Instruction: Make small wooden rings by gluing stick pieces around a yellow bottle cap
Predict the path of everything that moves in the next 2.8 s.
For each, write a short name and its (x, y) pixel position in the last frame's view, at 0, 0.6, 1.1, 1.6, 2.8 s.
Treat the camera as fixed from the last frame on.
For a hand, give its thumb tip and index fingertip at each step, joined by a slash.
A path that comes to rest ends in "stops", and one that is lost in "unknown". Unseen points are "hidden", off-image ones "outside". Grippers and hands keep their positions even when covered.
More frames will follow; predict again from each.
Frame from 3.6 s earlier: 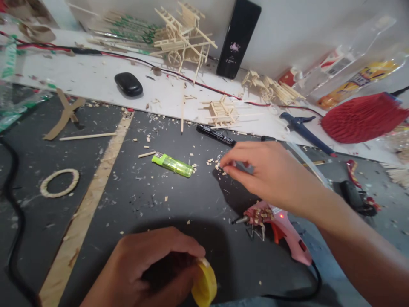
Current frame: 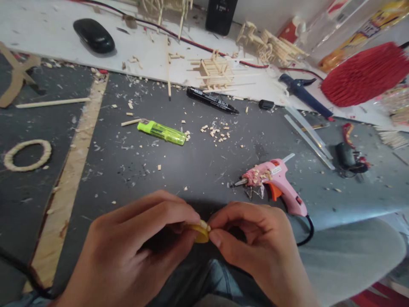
yellow bottle cap: (199, 232) (198, 233) (199, 234) (200, 238) (201, 241)
left hand: (188, 217)/(199, 232) (190, 216)/(200, 229) (192, 217)/(198, 232) (190, 219)/(203, 229) (193, 226)/(206, 233)
right hand: (204, 236)/(202, 237) (203, 236)/(202, 238) (205, 225)/(207, 236) (204, 233)/(206, 242) (206, 237)/(206, 246)

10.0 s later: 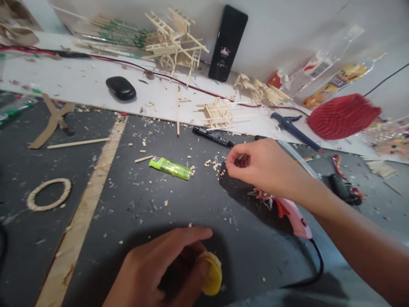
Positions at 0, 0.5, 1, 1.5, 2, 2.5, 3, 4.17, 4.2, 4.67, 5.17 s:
small wooden stick piece: hidden (248, 255) (234, 258) (220, 261) (219, 262) (215, 264) (216, 264) hidden hidden hidden hidden
right hand: (231, 166)/(231, 174) (240, 259)/(244, 257) (225, 265)/(229, 260) (214, 273)/(222, 263) (211, 271)/(218, 263) (209, 277)/(217, 264) (209, 271)/(218, 266) (207, 259)/(211, 285) (207, 260)/(211, 284) (234, 247)/(224, 269) (234, 257)/(217, 233)

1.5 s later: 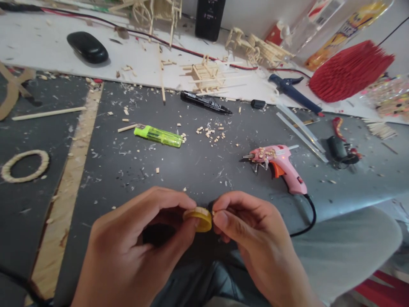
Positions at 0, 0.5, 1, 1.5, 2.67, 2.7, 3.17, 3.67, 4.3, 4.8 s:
yellow bottle cap: (199, 220) (198, 219) (196, 220) (197, 219) (197, 223) (197, 223) (199, 221) (198, 222) (162, 215) (187, 220)
left hand: (191, 214)/(196, 216) (190, 212)/(194, 215) (183, 212)/(192, 220) (183, 213)/(193, 217) (185, 214)/(196, 218) (185, 214)/(196, 219) (182, 212)/(197, 218) (180, 212)/(197, 207) (150, 206)/(161, 198) unknown
right hand: (206, 221)/(215, 214) (202, 219)/(211, 214) (200, 223)/(209, 215) (202, 222)/(211, 217) (201, 214)/(205, 234) (201, 215)/(205, 234) (227, 200)/(218, 220) (228, 211)/(208, 186) (203, 231)/(196, 251) (250, 174)/(227, 168)

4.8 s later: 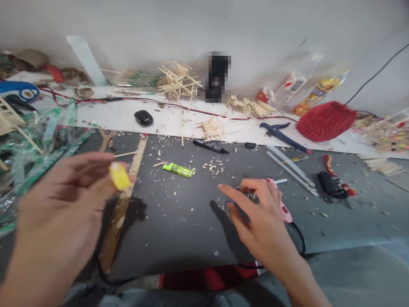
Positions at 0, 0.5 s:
yellow bottle cap: (192, 225) (207, 230)
right hand: (234, 200)/(220, 194) (276, 201)/(277, 200)

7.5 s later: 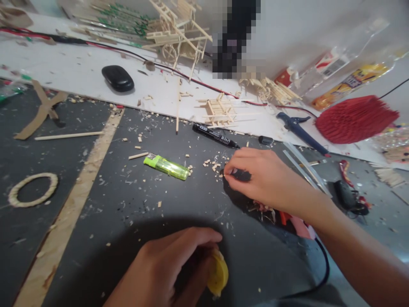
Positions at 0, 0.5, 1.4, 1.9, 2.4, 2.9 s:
small wooden stick piece: hidden hidden hidden (235, 169) (246, 199) (268, 258)
left hand: (206, 255)/(222, 247) (222, 255)/(225, 240) (205, 257)/(223, 252) (205, 257)/(223, 255) (208, 257)/(225, 255) (211, 254)/(225, 251)
right hand: (229, 173)/(228, 180) (224, 167)/(216, 168) (216, 169)/(216, 171) (241, 170)/(239, 177) (273, 238)/(284, 246) (259, 257)/(267, 254)

